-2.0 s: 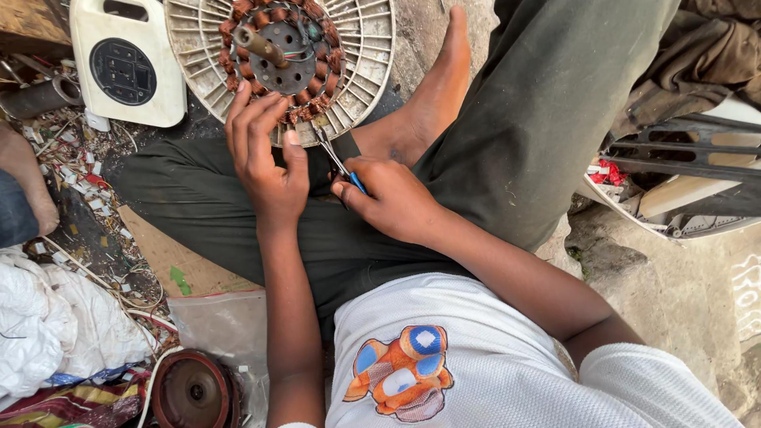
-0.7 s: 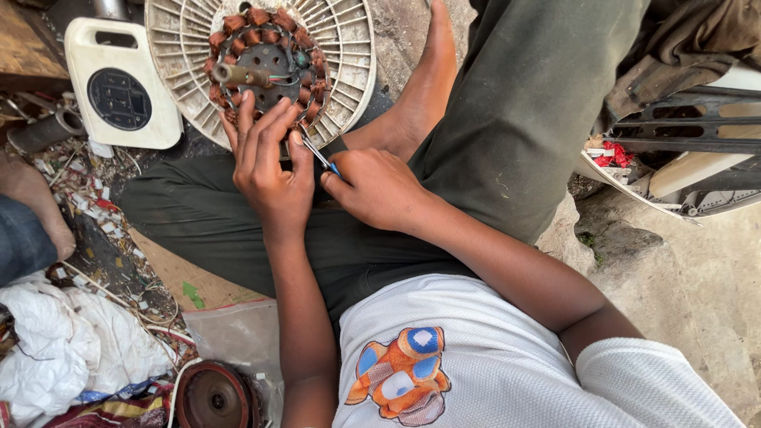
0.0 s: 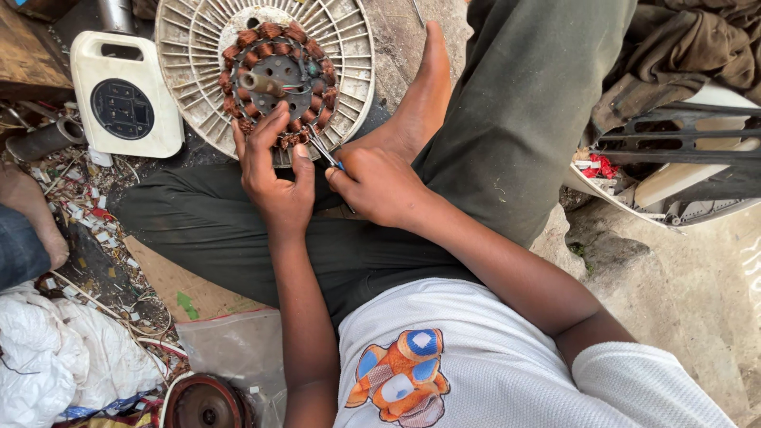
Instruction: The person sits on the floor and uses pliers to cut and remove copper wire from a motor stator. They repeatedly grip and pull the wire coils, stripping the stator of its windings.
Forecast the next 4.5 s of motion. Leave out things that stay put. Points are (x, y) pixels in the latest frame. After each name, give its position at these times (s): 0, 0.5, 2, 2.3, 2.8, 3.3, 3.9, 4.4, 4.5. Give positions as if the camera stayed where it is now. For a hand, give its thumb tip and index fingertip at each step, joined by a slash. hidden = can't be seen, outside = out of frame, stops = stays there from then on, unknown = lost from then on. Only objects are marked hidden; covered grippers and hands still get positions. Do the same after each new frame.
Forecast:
blue-handled pliers: (333, 162) (335, 173) (361, 149) (363, 140) (361, 142) (356, 142) (369, 156) (364, 146) (360, 146)
motor stator with copper coils: (278, 83) (274, 86) (241, 113) stops
left hand: (300, 145)/(286, 119) (291, 143)/(288, 120) (348, 186)/(347, 171) (393, 176)/(388, 163) (390, 169)/(396, 173) (396, 167)/(409, 177) (393, 175)/(405, 176) (380, 180)/(394, 175) (384, 178)/(393, 175)
right hand: (328, 173)/(344, 182) (324, 187)/(316, 178) (363, 164)/(373, 150) (362, 161)/(369, 146) (361, 168)/(377, 159) (352, 158)/(383, 163) (350, 185)/(345, 161) (361, 174)/(361, 151) (357, 173)/(358, 149)

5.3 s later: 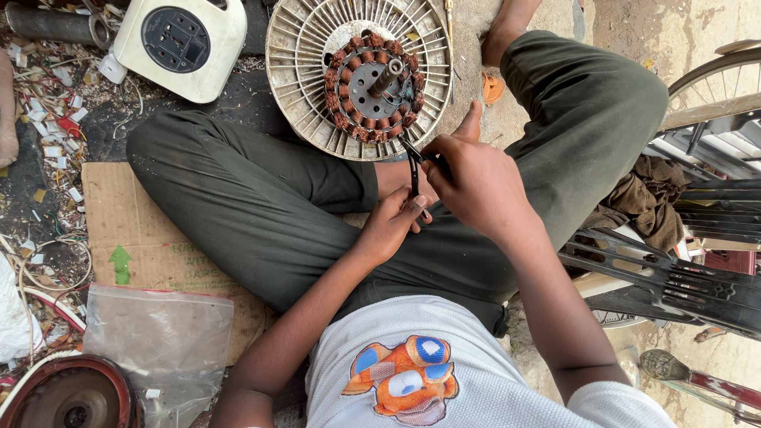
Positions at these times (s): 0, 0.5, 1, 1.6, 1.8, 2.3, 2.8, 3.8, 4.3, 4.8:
blue-handled pliers: (415, 159) (407, 167) (400, 169) (412, 176) (414, 164) (419, 163) (398, 176) (408, 172) stops
motor stator with copper coils: (373, 88) (373, 88) (373, 88) (373, 88) (373, 88) (373, 88) (383, 76) (370, 84) (369, 88) (366, 90)
left hand: (423, 197)/(429, 206) (420, 202)/(418, 207) (409, 206)/(404, 202) (407, 206)/(417, 207) (392, 197)/(405, 205) (327, 141)/(323, 130) (335, 107)/(329, 93) (367, 150)/(321, 94) (358, 145)/(319, 93) (357, 144)/(317, 89)
right hand: (429, 166)/(431, 158) (413, 173)/(418, 164) (397, 182)/(385, 175) (399, 198)/(395, 184) (413, 190)/(393, 179) (413, 181)/(396, 178) (395, 191)/(386, 202) (403, 183)/(407, 203) stops

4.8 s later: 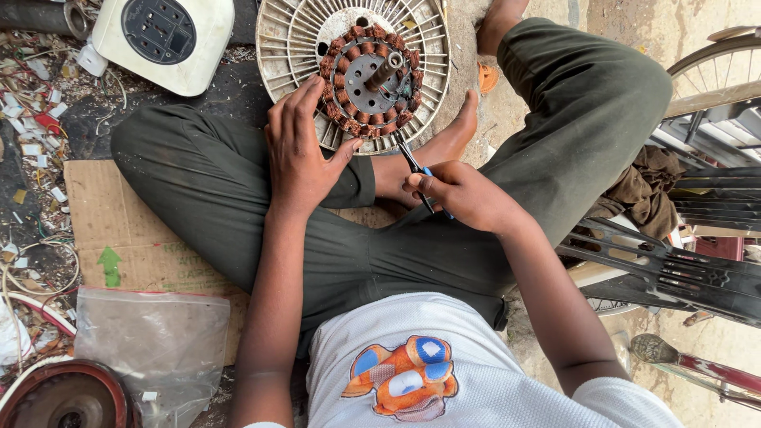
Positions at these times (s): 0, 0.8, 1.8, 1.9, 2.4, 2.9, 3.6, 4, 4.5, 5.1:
blue-handled pliers: (415, 168) (412, 157) (400, 157) (400, 158) (387, 163) (400, 174) (414, 186) (384, 181) (394, 170) (417, 163)
motor stator with copper coils: (370, 82) (376, 80) (383, 74) (383, 74) (383, 74) (383, 74) (383, 74) (392, 79) (391, 76) (384, 73)
left hand: (360, 139)/(319, 82) (357, 139)/(327, 101) (405, 177)/(390, 181) (403, 182)/(387, 190) (396, 195)/(381, 196) (389, 189)/(383, 188) (428, 90)/outside (429, 38)/(425, 14) (418, 44)/(408, 21) (410, 47)/(386, 16)
right hand: (412, 177)/(414, 197) (426, 173)/(421, 188) (414, 166)/(428, 192) (413, 167)/(419, 195) (385, 169)/(395, 162) (391, 188)/(380, 167) (405, 200)/(386, 196) (388, 195)/(367, 184) (398, 188)/(382, 188) (420, 179)/(423, 191)

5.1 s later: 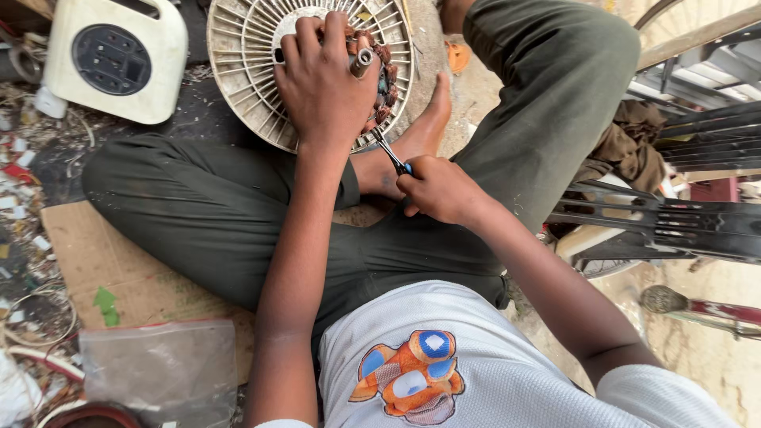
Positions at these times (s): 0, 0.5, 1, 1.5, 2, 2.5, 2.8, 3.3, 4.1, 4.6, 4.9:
blue-handled pliers: (398, 164) (403, 153) (396, 142) (385, 134) (404, 145) (396, 143) (414, 145) (407, 151) (394, 152) (387, 153) (380, 152)
left hand: (370, 50)/(340, 24) (358, 37)/(331, 18) (358, 33)/(331, 19) (359, 35)/(331, 18) (353, 42)/(338, 18) (373, 41)/(341, 9) (377, 73)/(333, 19) (399, 180)/(402, 193) (384, 177)/(394, 193) stops
right hand: (404, 179)/(409, 191) (405, 176)/(396, 144) (397, 150)/(399, 148) (398, 145)/(405, 145) (401, 152)/(409, 134) (391, 153)/(404, 137) (411, 157)/(418, 159) (422, 165)/(408, 157) (404, 164)/(397, 145) (399, 174)/(390, 151) (393, 174)/(385, 155)

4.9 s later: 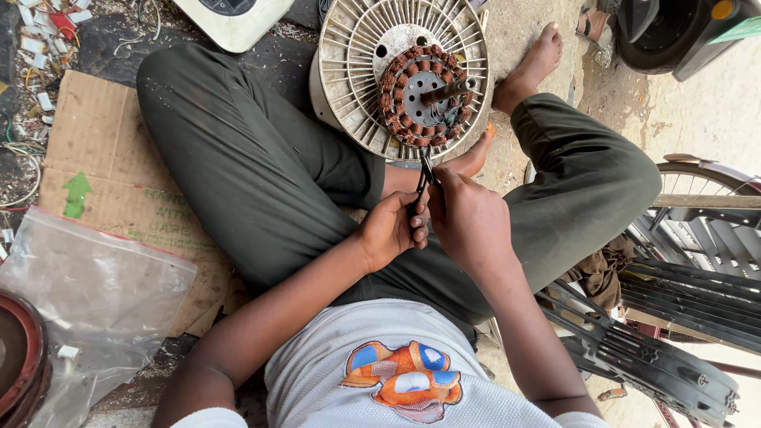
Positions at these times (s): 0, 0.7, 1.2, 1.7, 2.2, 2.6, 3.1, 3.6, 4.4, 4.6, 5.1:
blue-handled pliers: (426, 171) (427, 183) (435, 189) (434, 173) (434, 172) (430, 169) (443, 159) (439, 168) (435, 177) (427, 177) (419, 178)
left hand: (414, 193)/(414, 211) (410, 193)/(409, 210) (418, 197)/(411, 217) (415, 194)/(414, 213) (415, 194)/(415, 212) (416, 191)/(413, 209) (412, 180)/(413, 206) (403, 179)/(404, 202) (402, 180)/(401, 206) (398, 179)/(397, 204) (396, 178)/(396, 203)
right hand: (435, 193)/(434, 174) (414, 193)/(409, 174) (427, 198)/(430, 190) (445, 182)/(454, 180) (448, 180)/(454, 178) (456, 169)/(465, 153) (471, 61)/(471, 107) (468, 64)/(469, 111) (460, 60)/(468, 105) (457, 58)/(464, 105) (449, 65)/(464, 98)

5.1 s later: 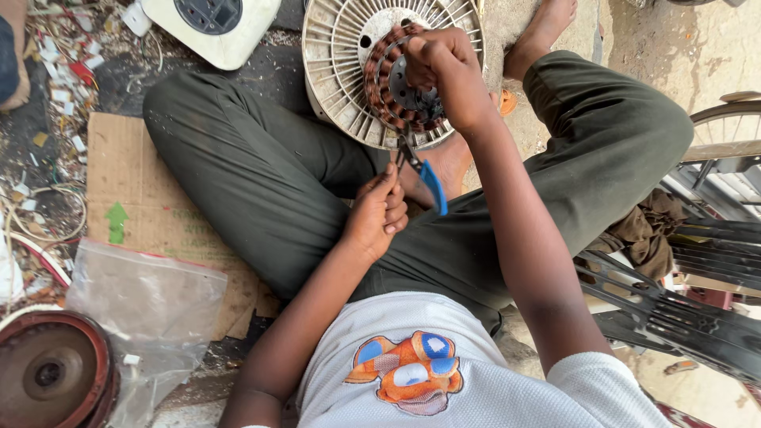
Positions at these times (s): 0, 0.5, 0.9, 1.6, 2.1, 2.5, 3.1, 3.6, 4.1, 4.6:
blue-handled pliers: (413, 163) (417, 167) (419, 166) (411, 166) (421, 168) (421, 168) (416, 163) (412, 163) (407, 161) (397, 175)
left hand: (389, 166)/(393, 191) (394, 168)/(400, 193) (397, 168)/(401, 195) (393, 169)/(400, 192) (374, 172)/(367, 165) (459, 83)/(437, 12) (421, 200)/(387, 169) (441, 222)/(408, 174) (423, 191)/(404, 179) (415, 187)/(400, 182)
right hand: (417, 42)/(440, 73) (413, 53)/(437, 81) (427, 51)/(428, 65) (402, 177)/(386, 172) (423, 182)/(404, 169) (419, 181)/(407, 174) (410, 179)/(401, 173) (397, 172)/(396, 175) (398, 163)/(396, 165) (485, 54)/(462, 45)

